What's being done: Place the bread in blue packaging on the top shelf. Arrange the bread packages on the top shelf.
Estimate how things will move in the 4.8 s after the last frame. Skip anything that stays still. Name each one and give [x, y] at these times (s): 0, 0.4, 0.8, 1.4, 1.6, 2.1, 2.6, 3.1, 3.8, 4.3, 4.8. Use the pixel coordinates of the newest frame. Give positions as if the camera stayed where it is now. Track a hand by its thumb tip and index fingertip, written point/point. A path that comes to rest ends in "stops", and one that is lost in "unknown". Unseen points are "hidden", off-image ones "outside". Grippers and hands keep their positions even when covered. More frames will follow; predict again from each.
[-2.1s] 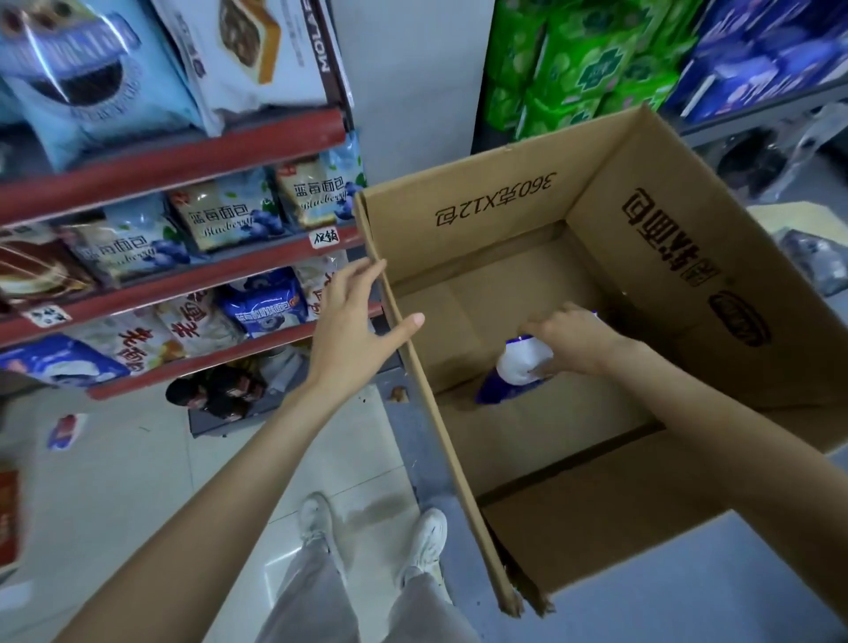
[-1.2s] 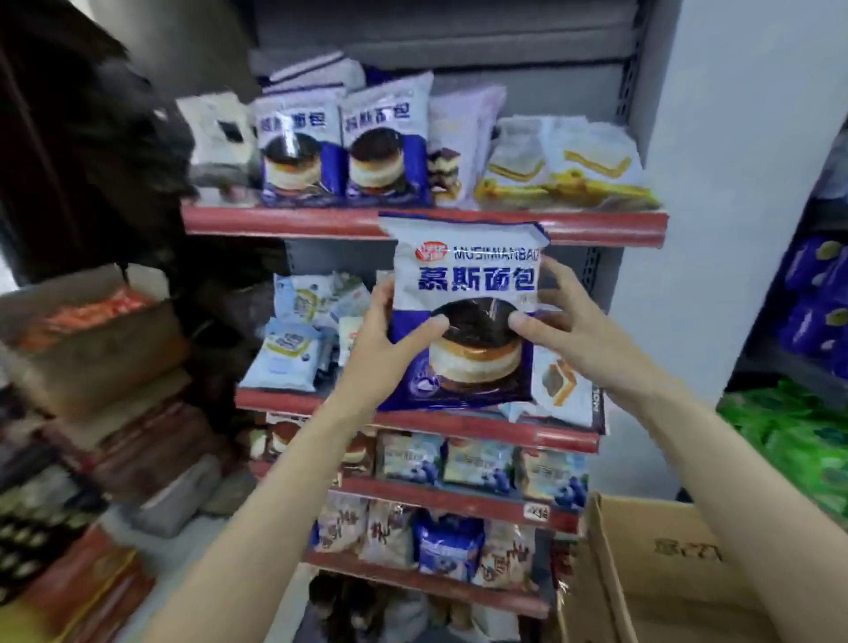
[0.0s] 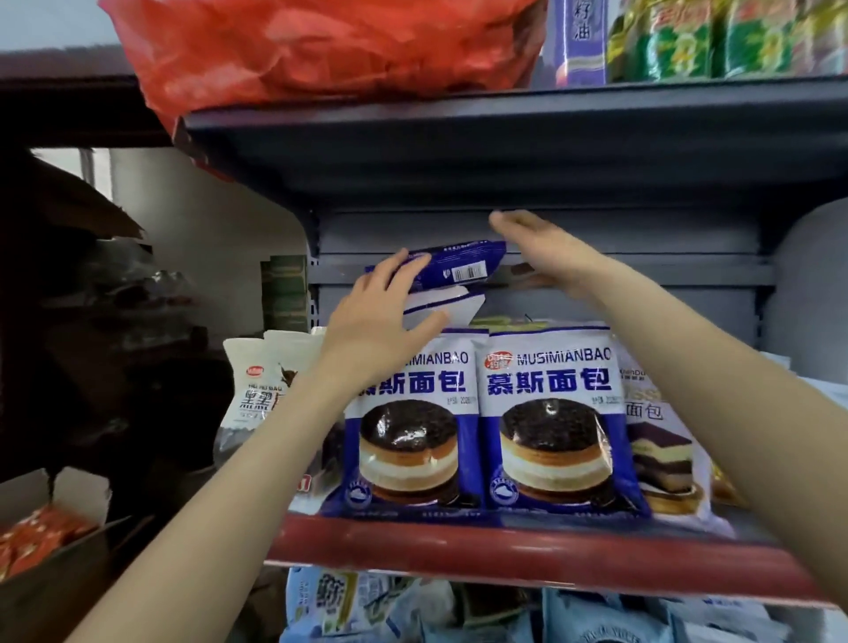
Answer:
blue and white mousse bread pack: [444, 266] [423, 263] [440, 263] [414, 265] stops
white and yellow toast pack: outside outside outside outside outside [843, 448] outside outside outside [844, 428] [797, 433]
white and yellow toast pack: [717, 427] [717, 427] [717, 427] [717, 427] [717, 427] [717, 427] [748, 432] [775, 440] [811, 402] [806, 338] [765, 366]
white and yellow toast pack: hidden hidden hidden hidden hidden hidden hidden outside hidden hidden [842, 442]
left hand: [445, 302]/[424, 242] [457, 302]/[435, 255] [436, 301]/[429, 276] outside outside outside/[766, 386] [776, 423]/[700, 380] [800, 461]/[702, 375] [795, 415]/[778, 334] outside/[776, 329] [835, 423]/[719, 317]
right hand: [485, 219]/[489, 217] [456, 262]/[450, 232] [485, 268]/[478, 242] outside outside outside outside outside outside outside outside

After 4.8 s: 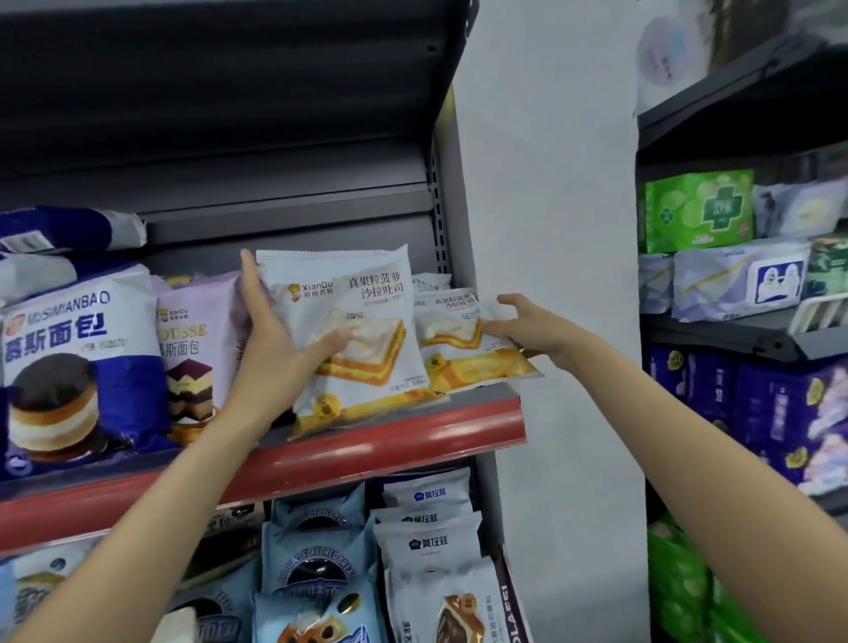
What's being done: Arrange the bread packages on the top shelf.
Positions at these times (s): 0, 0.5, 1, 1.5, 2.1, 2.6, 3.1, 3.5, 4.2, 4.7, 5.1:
white and yellow toast pack: [360, 342] [362, 335] [399, 337] [431, 336] [450, 328] [426, 336] [414, 342] [392, 342] [392, 343] [400, 346] [432, 337]
white and yellow toast pack: [281, 285] [286, 327] [322, 329] [354, 331] [371, 327] [357, 347] hidden hidden hidden hidden hidden
white and yellow toast pack: [466, 341] [440, 288] [379, 252] hidden hidden hidden hidden hidden hidden hidden hidden
left hand: [353, 327]/[247, 244] [356, 332]/[272, 239] [395, 320]/[322, 255] [373, 299]/[318, 264] [423, 311]/[357, 277] [407, 282]/[338, 269] [411, 325]/[323, 261] [395, 332]/[327, 248] [408, 335]/[329, 258] [407, 323]/[323, 269] [419, 306]/[343, 267]
right hand: [474, 324]/[491, 296] [449, 301]/[452, 244] [404, 312]/[393, 296] [422, 341]/[462, 242] [440, 337]/[485, 242] [413, 317]/[459, 241] [412, 346]/[447, 254] [467, 266]/[465, 246] [461, 276]/[445, 287] [456, 254]/[441, 258] [443, 340]/[457, 256]

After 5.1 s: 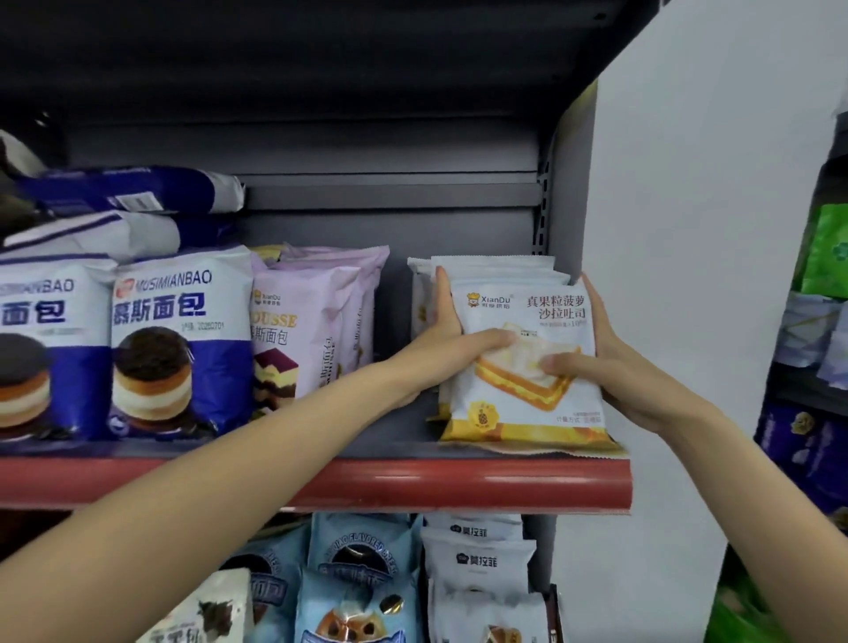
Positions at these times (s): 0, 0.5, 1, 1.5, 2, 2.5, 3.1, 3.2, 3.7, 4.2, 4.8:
white and yellow toast pack: [526, 362] [524, 369] [524, 369] [528, 371] [522, 366] [508, 366] [513, 355] [512, 355] stops
lilac mousse bread pack: [294, 345] [294, 345] [294, 345] [294, 345] [294, 345] [294, 345] [294, 345] [294, 345] [294, 345] [294, 345] [305, 363]
left hand: [523, 331]/[435, 264] [515, 301]/[445, 252] [429, 259]/[414, 240] [435, 247]/[437, 241] [494, 248]/[449, 212] [505, 389]/[459, 290] [516, 405]/[454, 284] [489, 429]/[446, 292] [448, 391]/[443, 323] [282, 403]/[271, 279] [288, 416]/[310, 293]
right hand: [541, 370]/[569, 270] [538, 307]/[598, 244] [475, 338]/[460, 278] [479, 335]/[461, 284] [533, 319]/[557, 236] [513, 373]/[522, 300] [522, 391]/[553, 289] [528, 427]/[566, 297] [549, 345]/[572, 251] [320, 272]/[347, 202] [360, 248]/[345, 251]

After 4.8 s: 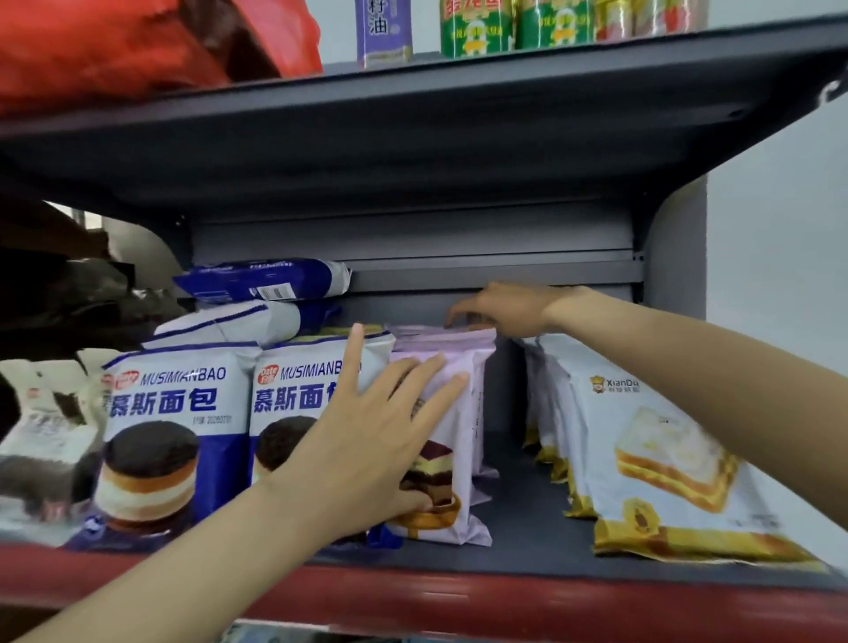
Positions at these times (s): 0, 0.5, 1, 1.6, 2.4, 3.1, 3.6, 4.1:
lilac mousse bread pack: [481, 398] [481, 398] [481, 398] [481, 398] [481, 398] [517, 399] [562, 444] [562, 444]
left hand: [418, 511]/[441, 376] [481, 418]/[454, 359] [477, 419]/[456, 346] [484, 416]/[458, 348] [490, 387]/[461, 353] [467, 345]/[478, 339] [506, 291]/[510, 303] [417, 394]/[425, 336]
right hand: [467, 326]/[448, 329] [473, 304]/[464, 304] [460, 327]/[464, 313] [509, 314]/[505, 319] [510, 320]/[506, 320] [516, 324]/[498, 322] [518, 316]/[508, 290] [437, 426]/[439, 343]

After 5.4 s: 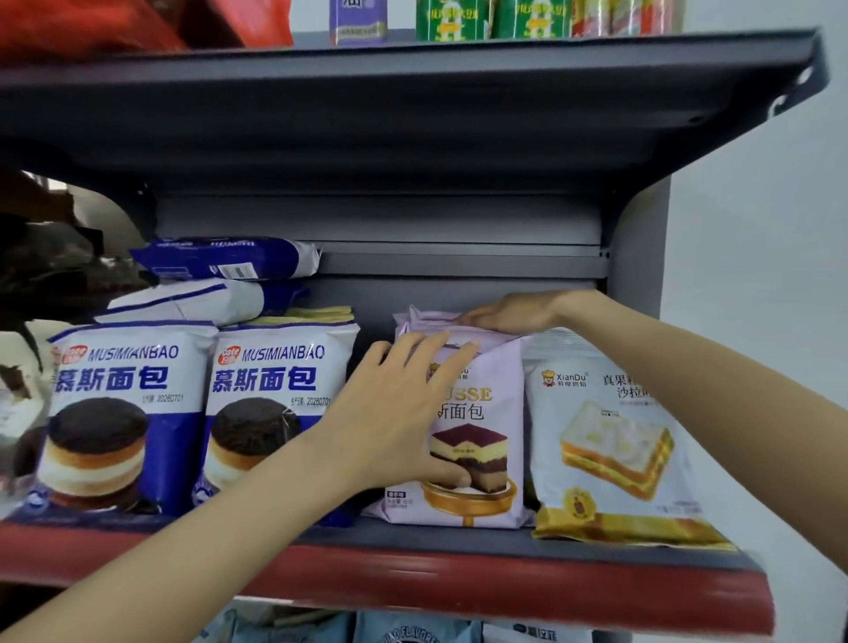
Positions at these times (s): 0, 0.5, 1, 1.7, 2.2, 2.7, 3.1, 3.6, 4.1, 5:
left hand: [480, 471]/[469, 340] [453, 485]/[459, 348] [455, 480]/[459, 350] [459, 475]/[460, 347] [494, 490]/[465, 334] [460, 484]/[430, 345] [309, 460]/[330, 417] [158, 408]/[176, 343] [182, 391]/[209, 321] [340, 388]/[358, 305]
right hand: [465, 319]/[450, 324] [476, 314]/[459, 325] [495, 313]/[479, 324] [521, 314]/[487, 310] [462, 433]/[453, 329] [463, 428]/[483, 350] [445, 453]/[432, 390] [227, 383]/[275, 313] [241, 390]/[248, 312] [376, 310]/[360, 296]

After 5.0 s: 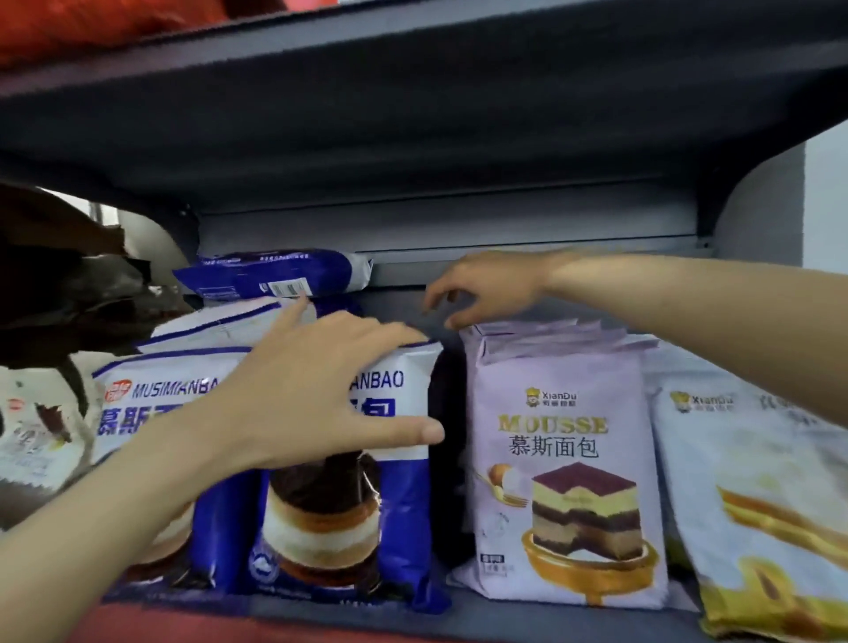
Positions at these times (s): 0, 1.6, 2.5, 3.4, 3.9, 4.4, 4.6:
blue and white mousse bread pack: [272, 274] [272, 274] [272, 274] [272, 274] [272, 274] [276, 320] [292, 312]
gold bread pack: [444, 365] [444, 365] [423, 338] [436, 339] [450, 342] [452, 331] [452, 331]
blue and white mousse bread pack: [347, 477] [351, 447] [354, 470] [369, 478] stops
left hand: [440, 429]/[439, 319] [414, 364]/[402, 373] [415, 356]/[420, 353] [396, 342]/[400, 341] [432, 315]/[446, 314] [198, 354]/[235, 325] [194, 347]/[232, 340]
right hand: [441, 324]/[420, 309] [419, 294]/[405, 296] [455, 328]/[446, 336] [449, 339]/[423, 338] [422, 297]/[418, 309] [282, 321]/[294, 296] [246, 287]/[276, 264]

